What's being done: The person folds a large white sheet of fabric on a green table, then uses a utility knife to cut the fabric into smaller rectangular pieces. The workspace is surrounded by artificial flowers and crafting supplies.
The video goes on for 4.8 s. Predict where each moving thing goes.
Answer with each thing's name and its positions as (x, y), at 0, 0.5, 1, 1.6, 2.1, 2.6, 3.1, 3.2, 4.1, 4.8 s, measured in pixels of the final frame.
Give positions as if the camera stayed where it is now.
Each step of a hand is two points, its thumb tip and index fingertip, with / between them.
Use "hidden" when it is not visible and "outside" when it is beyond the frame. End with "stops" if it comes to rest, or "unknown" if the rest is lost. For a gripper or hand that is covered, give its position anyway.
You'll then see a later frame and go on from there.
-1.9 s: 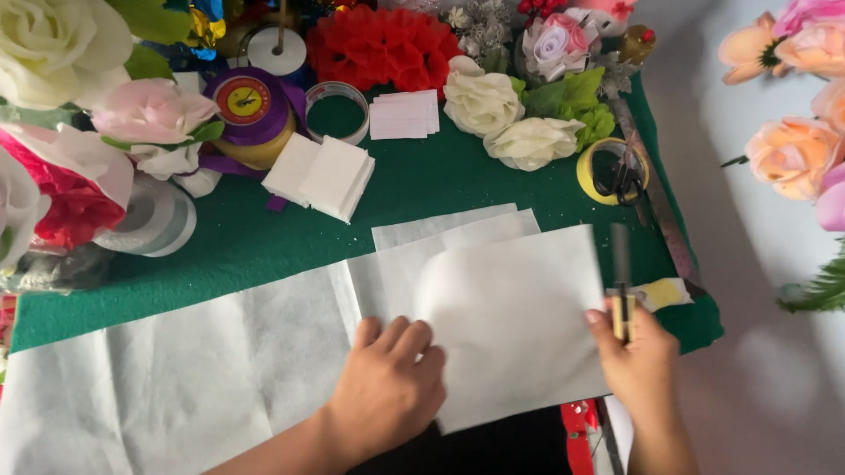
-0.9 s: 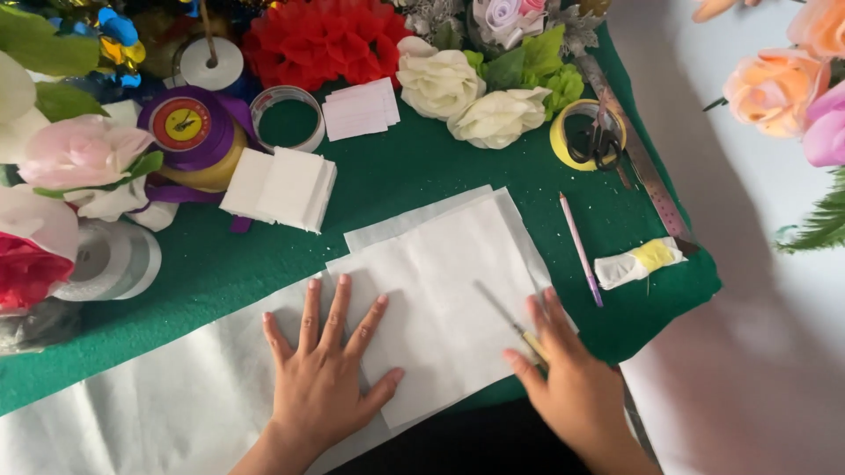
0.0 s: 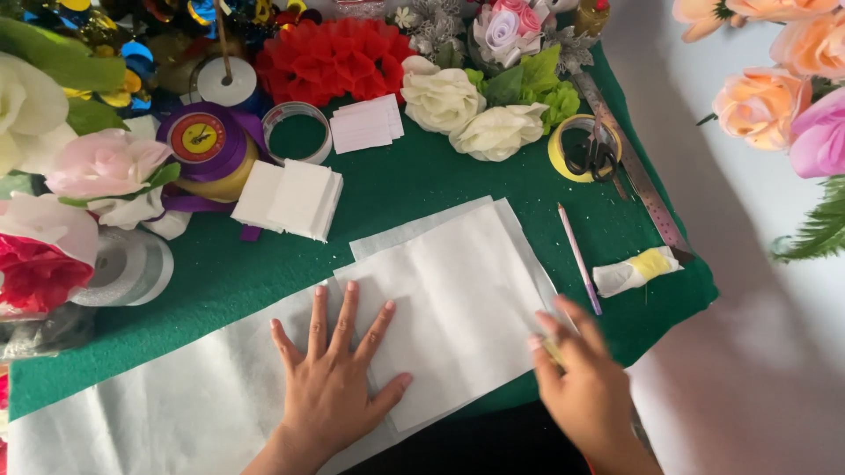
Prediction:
yellow utility knife: (553, 350) (552, 348) (538, 371) (542, 363) (536, 385) (539, 383) stops
left hand: (411, 377)/(393, 303) (414, 373)/(394, 302) (410, 371)/(393, 303) (411, 372)/(393, 303) (412, 371)/(394, 303) (397, 365)/(380, 308) (395, 364)/(381, 312) (364, 363)/(361, 319) (373, 376)/(385, 349) (373, 375)/(384, 347)
right hand: (542, 341)/(544, 319) (537, 350)/(543, 315) (524, 369)/(530, 335) (529, 362)/(533, 329) (520, 380)/(533, 341) (523, 380)/(534, 340) stops

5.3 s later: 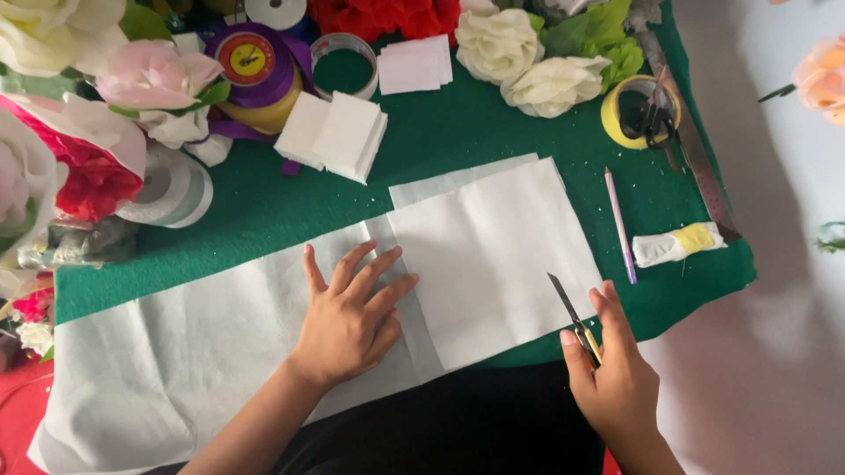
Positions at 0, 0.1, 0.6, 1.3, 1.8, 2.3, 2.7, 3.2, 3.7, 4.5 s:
yellow utility knife: (586, 338) (582, 336) (575, 335) (576, 338) (590, 334) (587, 367) (519, 384) (430, 339) (416, 327) (416, 326)
left hand: (395, 311)/(411, 281) (396, 310)/(411, 284) (394, 309)/(410, 284) (393, 310)/(409, 284) (387, 307)/(398, 280) (361, 268)/(384, 256) (354, 264)/(479, 216) (366, 200)/(432, 184) (359, 205)/(361, 208) (374, 212)/(373, 212)
right hand: (570, 337)/(596, 294) (567, 338)/(592, 293) (560, 337)/(585, 294) (561, 339)/(587, 296) (584, 351)/(596, 308) (612, 351)/(577, 326) (490, 375)/(486, 359) (412, 298)/(410, 294) (393, 285)/(397, 281) (391, 284)/(398, 281)

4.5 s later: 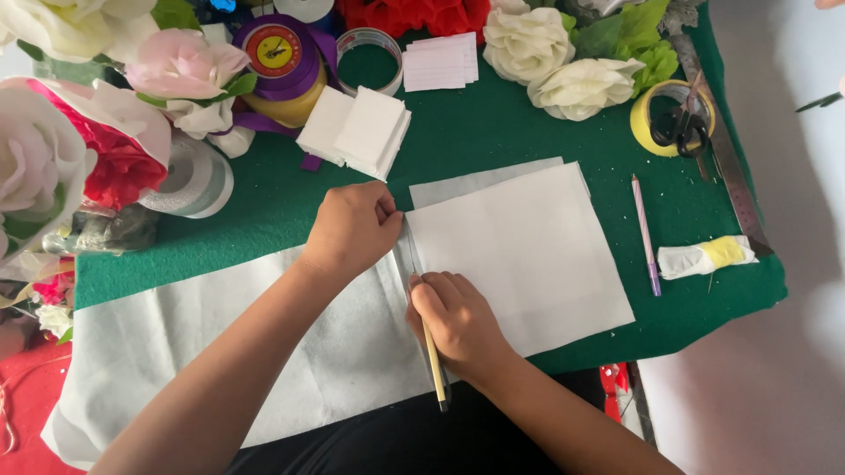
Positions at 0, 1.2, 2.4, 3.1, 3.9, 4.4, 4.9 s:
yellow utility knife: (429, 336) (437, 346) (445, 375) (447, 383) (456, 406) stops
left hand: (391, 217)/(389, 217) (395, 218)/(389, 216) (392, 226)/(387, 220) (412, 235)/(388, 216) (413, 235)/(389, 216) (428, 226)/(386, 215) (441, 235)/(400, 209)
right hand: (406, 293)/(412, 290) (416, 306)/(423, 309) (431, 327)/(431, 338) (440, 335)/(440, 354) (443, 352)/(445, 375) (435, 359)/(445, 388) (438, 359)/(434, 361)

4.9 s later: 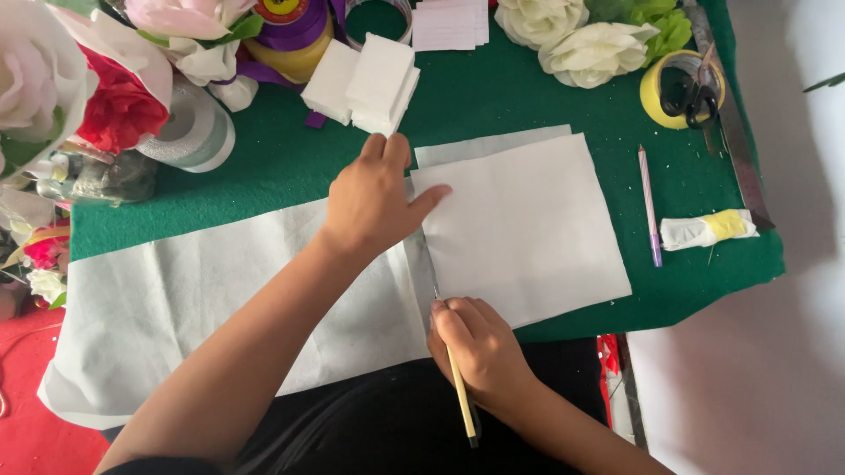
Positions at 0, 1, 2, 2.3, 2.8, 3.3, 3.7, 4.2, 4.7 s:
yellow utility knife: (453, 362) (484, 343) (453, 351) (454, 353) (533, 338) (542, 303) (544, 298) (553, 337) (514, 339)
left hand: (447, 196)/(405, 168) (414, 232)/(452, 221) (416, 237)/(445, 226) (428, 235)/(444, 227) (404, 223)/(405, 207) (450, 291)/(445, 228) (451, 293)/(444, 229) (389, 210)/(401, 194) (483, 238)/(483, 219)
right hand: (441, 316)/(437, 316) (466, 315)/(470, 312) (438, 313)/(438, 313) (439, 317)/(439, 316) (505, 326)/(505, 298) (513, 288)/(529, 264) (516, 287)/(532, 261) (535, 328)/(530, 281) (494, 318)/(487, 301)

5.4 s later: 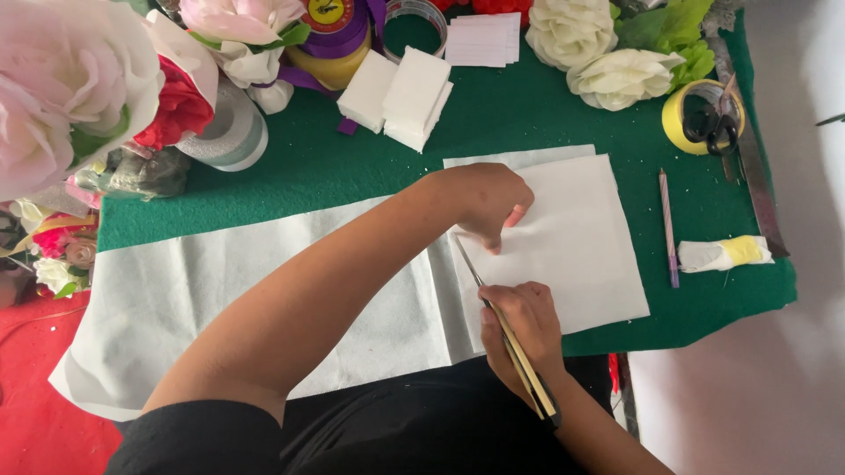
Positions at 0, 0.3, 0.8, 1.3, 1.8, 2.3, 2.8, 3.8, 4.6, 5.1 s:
yellow utility knife: (506, 332) (497, 328) (497, 324) (496, 321) (493, 323) (491, 322) (495, 322) (483, 319) (479, 344) (485, 361)
left hand: (495, 254)/(504, 229) (515, 220)/(511, 218) (487, 211)/(483, 209) (478, 217)/(477, 214) (479, 219)/(477, 215) (483, 230)/(479, 212) (482, 232)/(477, 213) (481, 241)/(476, 213) (477, 253)/(477, 213) (475, 254)/(477, 214)
right hand: (488, 307)/(482, 295) (481, 306)/(475, 290) (480, 304)/(475, 286) (478, 302)/(476, 287) (475, 304)/(475, 287) (473, 302)/(473, 287) (477, 301)/(477, 287) (468, 296)/(466, 284) (468, 314)/(464, 305) (472, 332)/(466, 319)

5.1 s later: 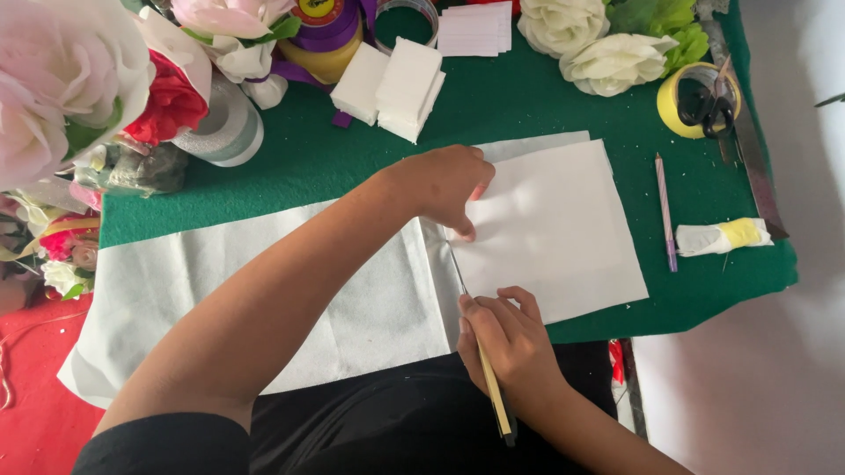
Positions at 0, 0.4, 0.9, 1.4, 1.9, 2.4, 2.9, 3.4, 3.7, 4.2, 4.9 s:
yellow utility knife: (481, 347) (476, 349) (478, 355) (488, 367) (490, 387) (498, 402) (504, 420) (509, 433) (512, 440) (518, 449) (522, 457)
left hand: (470, 243)/(472, 204) (441, 240)/(469, 211) stops
right hand: (467, 318)/(461, 306) (459, 323)/(457, 315) (462, 327)/(459, 321) (471, 336)/(469, 334) (470, 358)/(469, 355) (481, 373)/(475, 364) (487, 392)/(481, 380) (492, 403)/(486, 392) (495, 411)/(488, 399) (498, 418)/(490, 405) (503, 425)/(495, 411)

